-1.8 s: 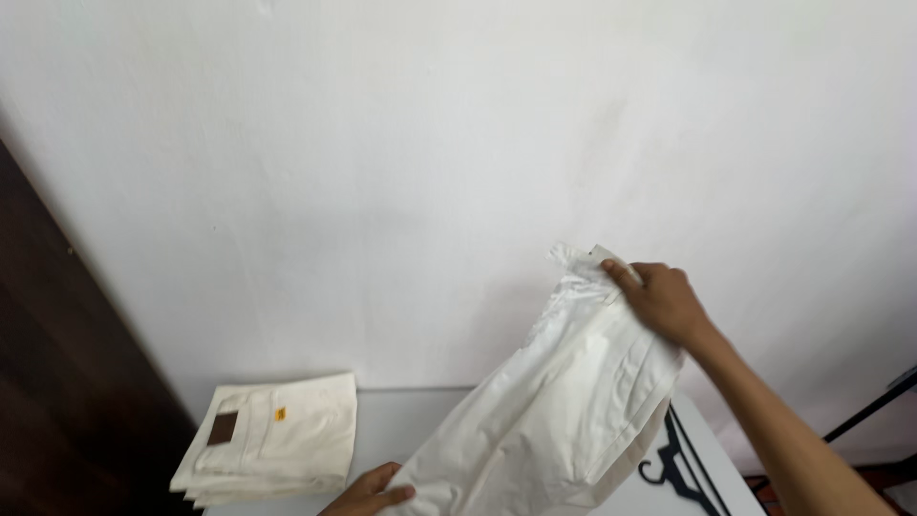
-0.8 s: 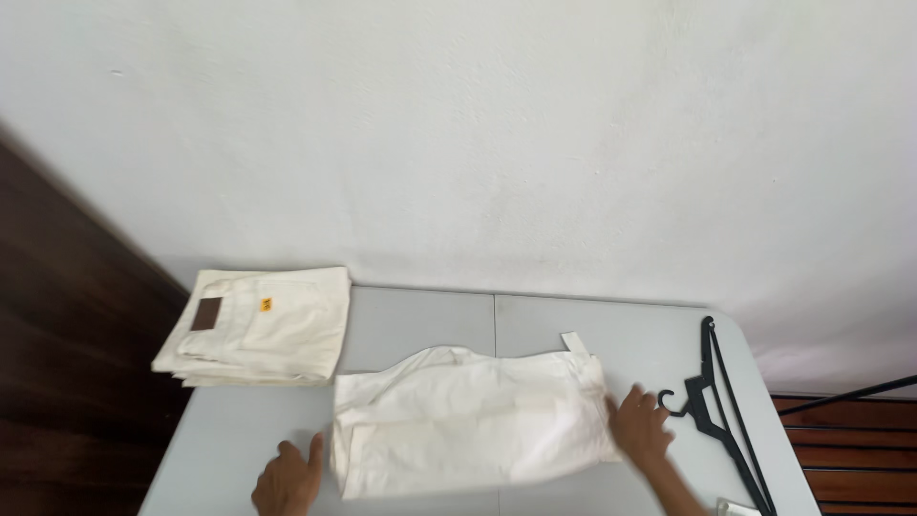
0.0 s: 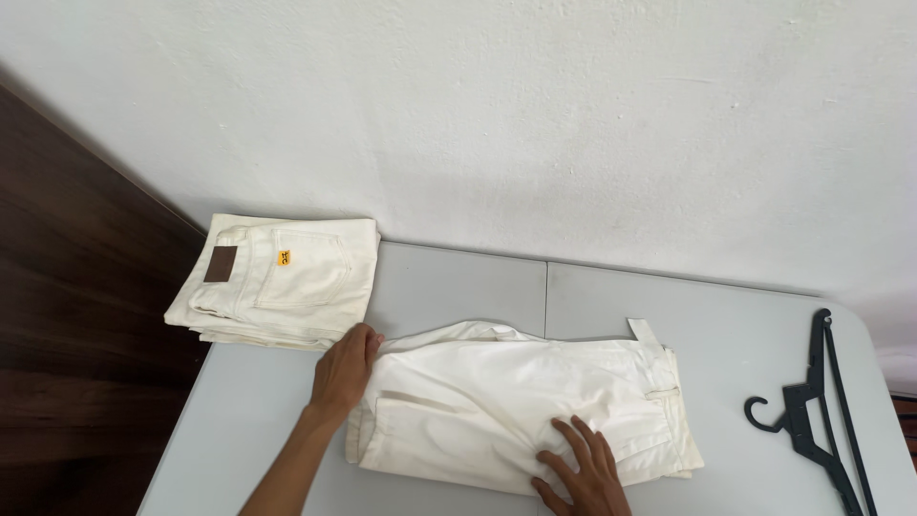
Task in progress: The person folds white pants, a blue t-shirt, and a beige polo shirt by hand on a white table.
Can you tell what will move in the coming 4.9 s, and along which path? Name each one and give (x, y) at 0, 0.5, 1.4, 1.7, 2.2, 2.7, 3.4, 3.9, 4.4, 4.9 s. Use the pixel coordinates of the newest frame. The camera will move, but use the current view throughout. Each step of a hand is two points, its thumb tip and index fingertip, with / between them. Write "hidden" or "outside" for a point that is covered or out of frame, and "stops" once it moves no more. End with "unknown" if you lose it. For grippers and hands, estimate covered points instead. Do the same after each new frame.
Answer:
white pants: (516, 407) (523, 404) (484, 390) (486, 398) (511, 395) (506, 397) (507, 396) (511, 400) (511, 396) (506, 402)
left hand: (379, 335)/(369, 346) (392, 449)/(379, 446) (391, 472)/(375, 462) (376, 457)/(365, 461) (462, 411)/(464, 377) (455, 388)/(433, 342) (450, 383)/(439, 341) (491, 359)/(488, 319) (433, 380)/(428, 340) (468, 404)/(455, 361)
right hand: (533, 482)/(535, 450) (405, 392)/(361, 394) (376, 356)/(373, 353) (357, 331)/(348, 315) (509, 387)/(515, 352) (549, 401)/(569, 360) (536, 388)/(548, 347) (554, 370)/(563, 336) (603, 384)/(633, 355) (627, 411)/(662, 394)

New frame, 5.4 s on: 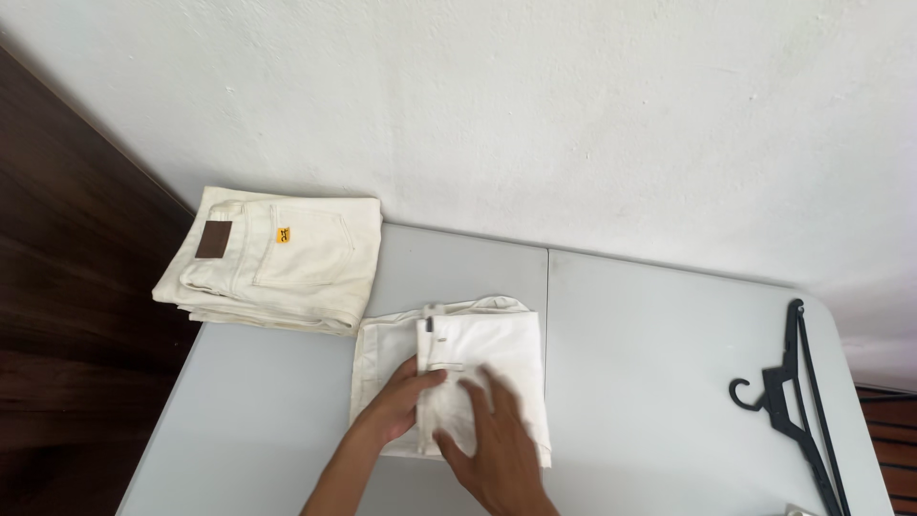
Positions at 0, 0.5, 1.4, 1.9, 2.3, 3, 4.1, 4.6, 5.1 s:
white pants: (466, 380) (435, 372) (447, 379) (458, 394) (372, 381) (156, 192) (168, 184) (416, 409) (416, 409)
left hand: (447, 370)/(444, 359) (401, 363)/(390, 338) (406, 382)/(394, 342) (419, 397)/(369, 389) (357, 369)/(347, 348) (241, 240)/(224, 207) (336, 259)/(345, 238) outside outside
right hand: (436, 445)/(462, 376) (491, 436)/(531, 393) (474, 417)/(477, 379) (508, 385)/(539, 366) (479, 329)/(496, 306) (299, 256)/(314, 215) (368, 281)/(371, 255) outside outside

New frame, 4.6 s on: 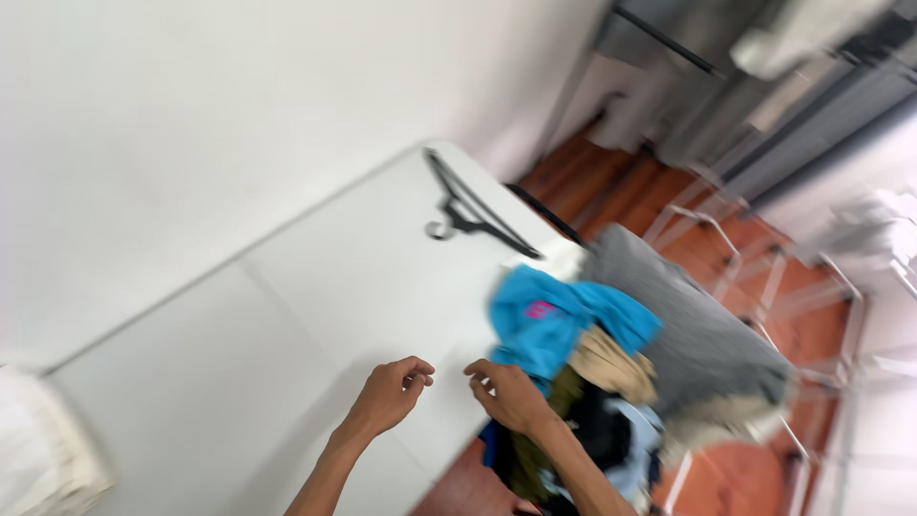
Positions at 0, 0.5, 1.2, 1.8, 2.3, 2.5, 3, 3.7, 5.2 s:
blue t-shirt with pink logo: (556, 321) (556, 321) (674, 315) (591, 283) (411, 241) (313, 223) (6, 369) outside outside
left hand: (417, 379)/(426, 375) (501, 389)/(498, 343) (695, 295)/(678, 281) (574, 185)/(545, 203) unknown
right hand: (473, 383)/(468, 374) (605, 440)/(599, 427) (685, 328)/(684, 306) (606, 195)/(591, 220) outside outside outside outside outside

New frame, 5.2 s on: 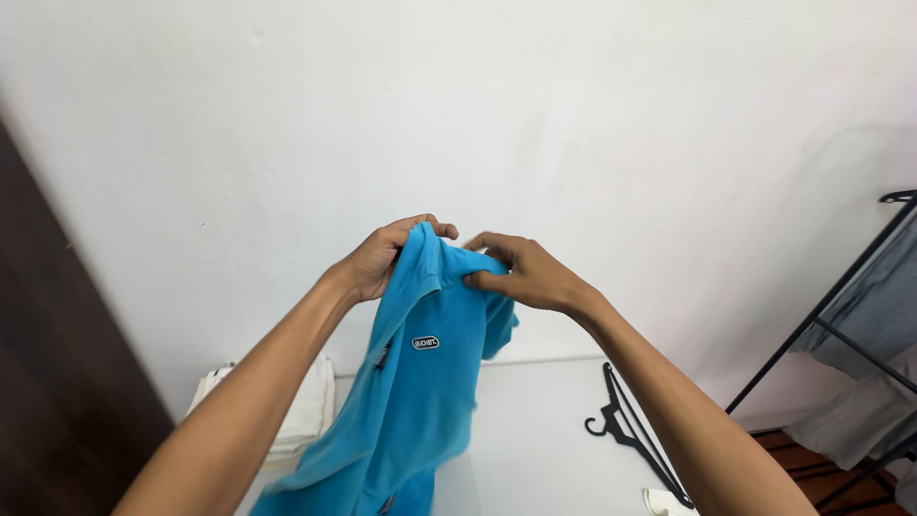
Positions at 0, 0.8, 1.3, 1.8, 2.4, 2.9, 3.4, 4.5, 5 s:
blue t-shirt with pink logo: (408, 380) (459, 347) (472, 357) (552, 356) (470, 353) (474, 411) (474, 417) (470, 425) (476, 440)
left hand: (434, 222)/(443, 241) (362, 286)/(362, 296) (330, 307)/(328, 299) (453, 238)/(454, 236) (337, 334)/(354, 317) outside outside (340, 484)/(358, 505) (360, 508)/outside
right hand: (472, 285)/(466, 260) (543, 216)/(546, 222) (600, 238)/(596, 230) (719, 234)/(723, 250) (524, 406)/(533, 393) outside (598, 492)/(585, 457) (605, 414)/(606, 416) (621, 421)/(628, 436)

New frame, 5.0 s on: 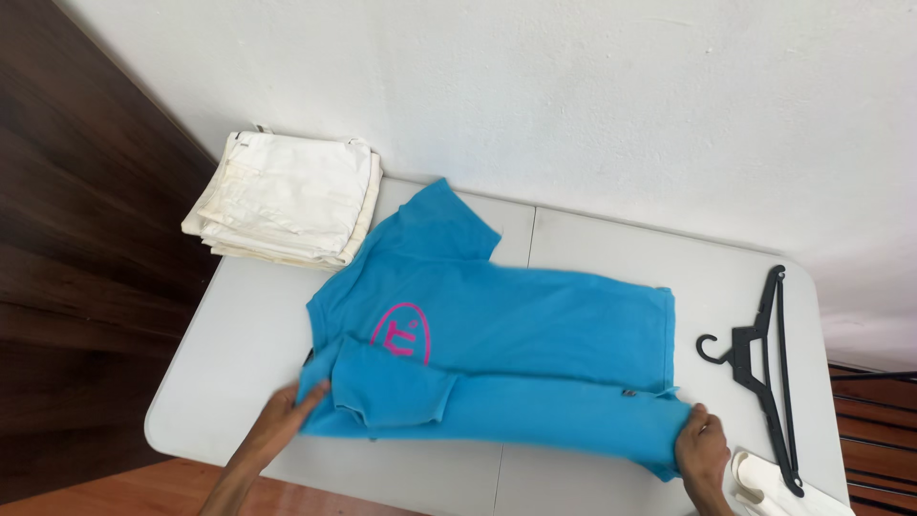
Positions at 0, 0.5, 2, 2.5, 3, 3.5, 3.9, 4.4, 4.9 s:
blue t-shirt with pink logo: (494, 351) (484, 374) stops
left hand: (326, 383)/(331, 393) (269, 448)/(265, 443) (291, 467)/(289, 456) (272, 462)/(278, 454) (348, 399)/(337, 395) (348, 387)/(343, 360) (333, 405)/(331, 399) (341, 395)/(317, 381) (364, 390)/(354, 372)
right hand: (701, 403)/(697, 418) (670, 443)/(687, 463) outside/(675, 495) (688, 507)/(693, 483) (636, 441)/(640, 424) (656, 448)/(659, 426) (660, 434)/(669, 422) (658, 415)/(679, 412) (641, 440)/(678, 439)

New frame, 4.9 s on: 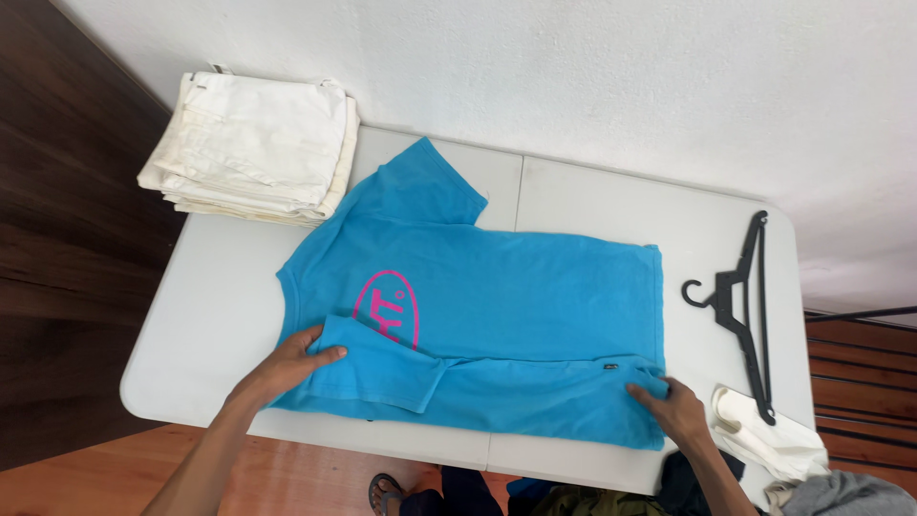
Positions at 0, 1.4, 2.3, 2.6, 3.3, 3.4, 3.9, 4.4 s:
blue t-shirt with pink logo: (470, 327) (469, 323) (473, 328) (478, 333) (481, 337) (471, 355) (455, 370) (457, 364)
left hand: (347, 351)/(336, 334) (275, 363)/(256, 370) (332, 299)/(322, 277) (363, 230)/(357, 203) (300, 269)/(303, 236) (278, 312)/(293, 274) (295, 351)/(288, 353) (303, 314)/(289, 312)
right hand: (628, 388)/(664, 386) (667, 382)/(677, 404) (617, 344)/(636, 322) (643, 288)/(640, 252) (693, 309)/(687, 296) (697, 326)/(694, 308) (666, 366)/(685, 360) (680, 334)/(686, 320)

